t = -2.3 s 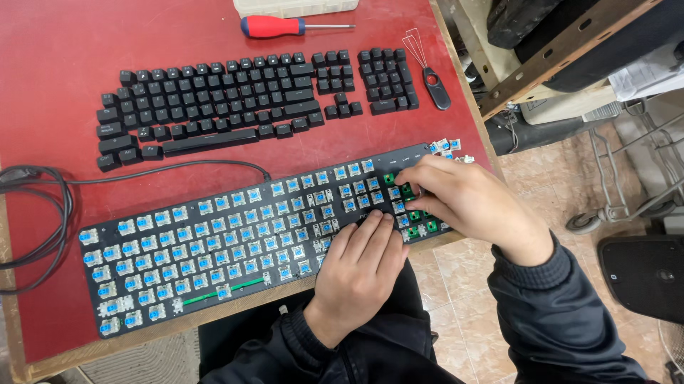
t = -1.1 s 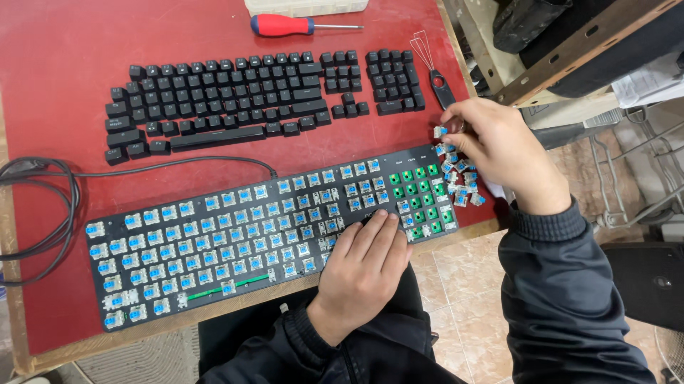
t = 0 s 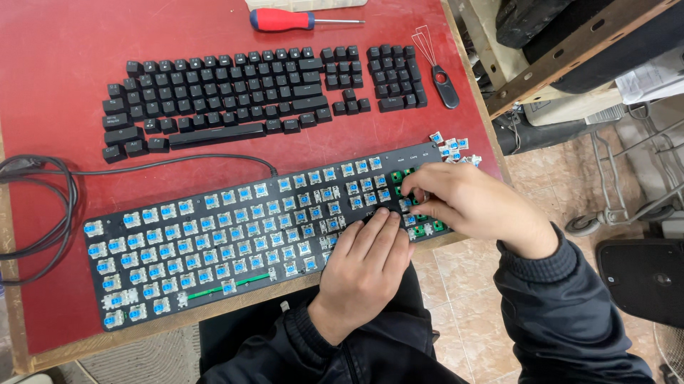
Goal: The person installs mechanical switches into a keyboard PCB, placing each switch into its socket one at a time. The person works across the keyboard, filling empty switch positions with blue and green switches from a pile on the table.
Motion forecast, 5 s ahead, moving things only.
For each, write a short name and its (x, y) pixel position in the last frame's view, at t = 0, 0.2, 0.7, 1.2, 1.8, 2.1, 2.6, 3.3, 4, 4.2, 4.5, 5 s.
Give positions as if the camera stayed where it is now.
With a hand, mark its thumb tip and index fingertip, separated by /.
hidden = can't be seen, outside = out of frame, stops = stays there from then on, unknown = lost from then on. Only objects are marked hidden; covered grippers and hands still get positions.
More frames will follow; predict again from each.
small metal switch puller: (417, 198) (454, 166) (465, 128) (421, 217) (465, 164) (470, 120) (405, 187) (398, 190) (399, 196) stops
blue keyboard switch: (406, 204) (437, 170) (450, 136) stops
blue keyboard switch: (409, 220) (409, 220) (409, 220) (409, 218) (451, 167) (455, 128) (440, 128) stops
left hand: (415, 242)/(404, 233) (413, 239)/(403, 233) (413, 240)/(404, 232) (416, 244)/(403, 233) (417, 240)/(406, 234) (416, 240)/(405, 234) (415, 244)/(403, 233) (362, 243)/(361, 246) stops
right hand: (413, 208)/(405, 193) (444, 178)/(438, 162) (460, 141)/(458, 122) (417, 230)/(408, 213) (454, 177)/(452, 160) (460, 132)/(459, 116) (399, 203)/(389, 178) (391, 202)/(389, 190) (393, 212)/(392, 195) (398, 210)/(395, 191) (401, 202)/(393, 174) (394, 206)/(394, 170)

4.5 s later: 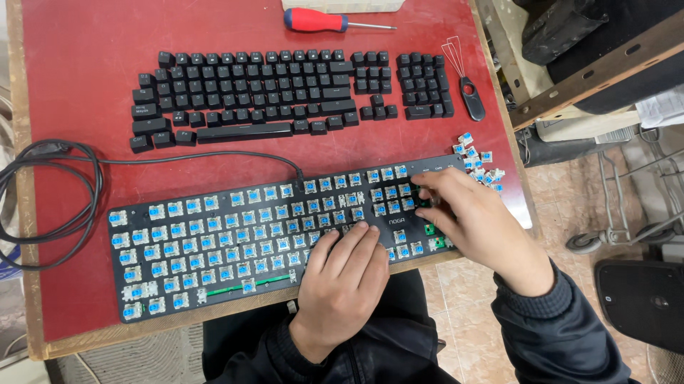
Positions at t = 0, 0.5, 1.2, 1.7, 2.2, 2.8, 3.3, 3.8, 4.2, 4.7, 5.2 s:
small metal switch puller: (419, 205) (419, 204) (419, 203) (443, 187) (425, 195) (405, 204) (451, 170) (438, 165) (390, 209) (394, 207) (406, 197)
blue keyboard switch: (408, 204) (408, 204) (408, 205) (429, 186) (421, 150) stops
blue keyboard switch: (393, 207) (393, 207) (393, 207) (393, 207) (393, 207) (393, 207) (436, 171) (435, 149) stops
blue keyboard switch: (379, 209) (379, 209) (379, 209) (379, 209) (379, 209) (379, 209) (379, 209) (379, 209) (379, 210) (381, 211) (392, 201)
right hand: (421, 210)/(415, 182) (414, 215)/(416, 179) (412, 214)/(414, 198) (435, 200)/(437, 179) (429, 198)/(428, 173) (402, 215)/(401, 197) (445, 183)/(446, 160) (434, 180)/(435, 154) (386, 221)/(389, 199) (392, 217)/(388, 198) (403, 209)/(403, 191)

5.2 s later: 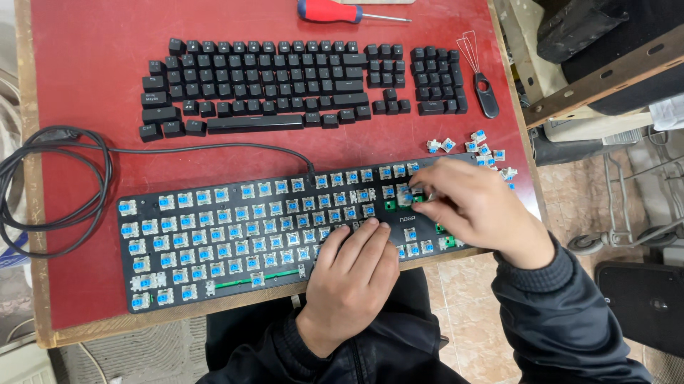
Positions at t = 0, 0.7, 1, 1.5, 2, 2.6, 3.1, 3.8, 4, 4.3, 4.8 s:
small metal switch puller: (418, 193) (473, 143) (433, 182) (430, 183) (448, 139) (418, 185) (417, 184) (421, 145) (424, 155) (401, 187) (401, 188)
blue keyboard switch: (404, 196) (458, 147) stops
blue keyboard switch: (416, 186) (416, 186) (416, 186) (417, 187) (435, 143) (423, 151) stops
blue keyboard switch: (403, 188) (403, 188) (403, 188) (403, 188) (403, 188) (403, 188) (403, 189) (413, 152) stops
right hand: (415, 205)/(415, 186) (469, 153)/(477, 131) (432, 196)/(428, 171) (427, 195)/(425, 175) (440, 150)/(444, 127) (417, 199)/(412, 172) (415, 195)/(411, 178) (417, 156)/(415, 142) (421, 173)/(417, 147) (400, 201)/(398, 178) (399, 198)/(396, 179)

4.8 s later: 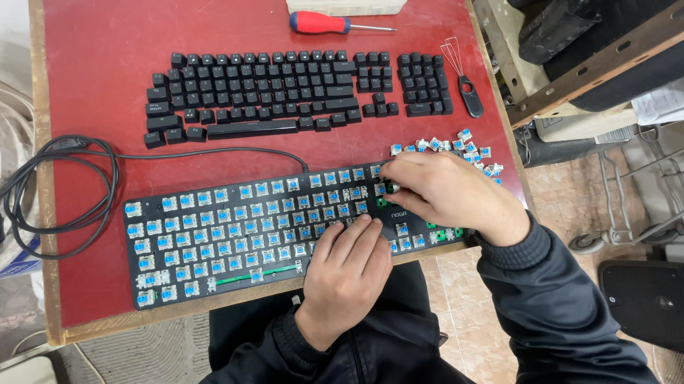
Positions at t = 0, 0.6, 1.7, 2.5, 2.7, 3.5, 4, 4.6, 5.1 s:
small metal switch puller: (390, 186) (399, 190) (413, 162) (422, 164) (427, 151) (403, 162) (400, 158) (405, 161) (419, 152)
blue keyboard switch: (381, 189) (388, 192) (377, 154) stops
blue keyboard switch: (402, 166) (402, 166) (402, 166) (410, 163) (413, 152) hidden hidden hidden hidden
blue keyboard switch: (389, 168) (389, 168) (389, 168) (389, 168) (389, 168) (390, 169) (390, 169) (391, 169) (407, 162)
right hand: (389, 195)/(386, 177) (399, 205)/(395, 184) (409, 173)/(412, 158) (415, 178)/(416, 155) (419, 164)/(421, 145) (401, 180)/(396, 157) (394, 174)/(402, 163) (402, 176)/(401, 156) (418, 168)/(416, 148)

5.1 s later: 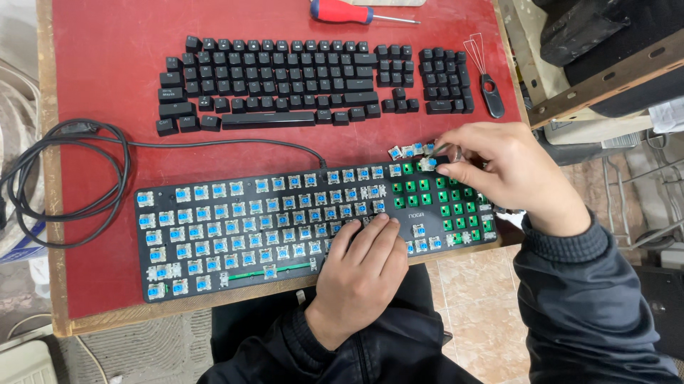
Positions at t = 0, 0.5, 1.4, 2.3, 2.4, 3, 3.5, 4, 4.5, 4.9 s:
small metal switch puller: (440, 154) (393, 144) (405, 159) hidden hidden (430, 229) (437, 238) (456, 156) (432, 233) (432, 233)
blue keyboard switch: (427, 163) (381, 156) stops
blue keyboard switch: (394, 170) (394, 170) (398, 170) (368, 157) stops
right hand: (439, 170)/(438, 149) (388, 158)/(393, 147) (399, 178)/(401, 159) (439, 211)/(429, 182) (444, 231)/(436, 204) (428, 241)/(423, 221) (443, 253)/(432, 231) (454, 169)/(453, 152) (431, 243)/(423, 223) (427, 243)/(423, 223)

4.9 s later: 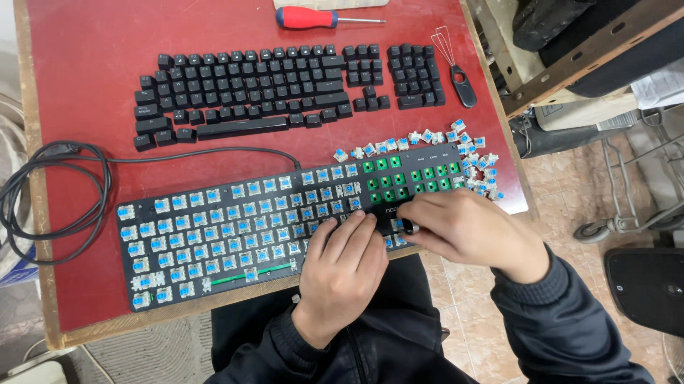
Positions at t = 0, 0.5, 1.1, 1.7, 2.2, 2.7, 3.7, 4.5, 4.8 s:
small metal switch puller: (409, 225) (440, 150) (432, 194) (425, 236) (455, 160) (448, 159) (414, 244) (433, 125) (433, 129)
blue keyboard switch: (398, 225) (425, 154) (414, 131) stops
blue keyboard switch: (413, 236) (413, 236) (413, 236) (415, 236) (442, 165) (430, 134) (430, 134) hidden hidden
blue keyboard switch: (400, 240) (400, 240) (400, 240) (400, 240) (400, 240) (400, 240) (401, 240) (421, 133) (415, 129)
right hand: (404, 235)/(400, 216) (432, 163)/(439, 148) (443, 220)/(435, 190) (419, 247)/(419, 231) (448, 174)/(452, 157) (436, 179)/(433, 151) (410, 255)/(407, 232) (425, 138)/(426, 123) (426, 139)/(425, 115)

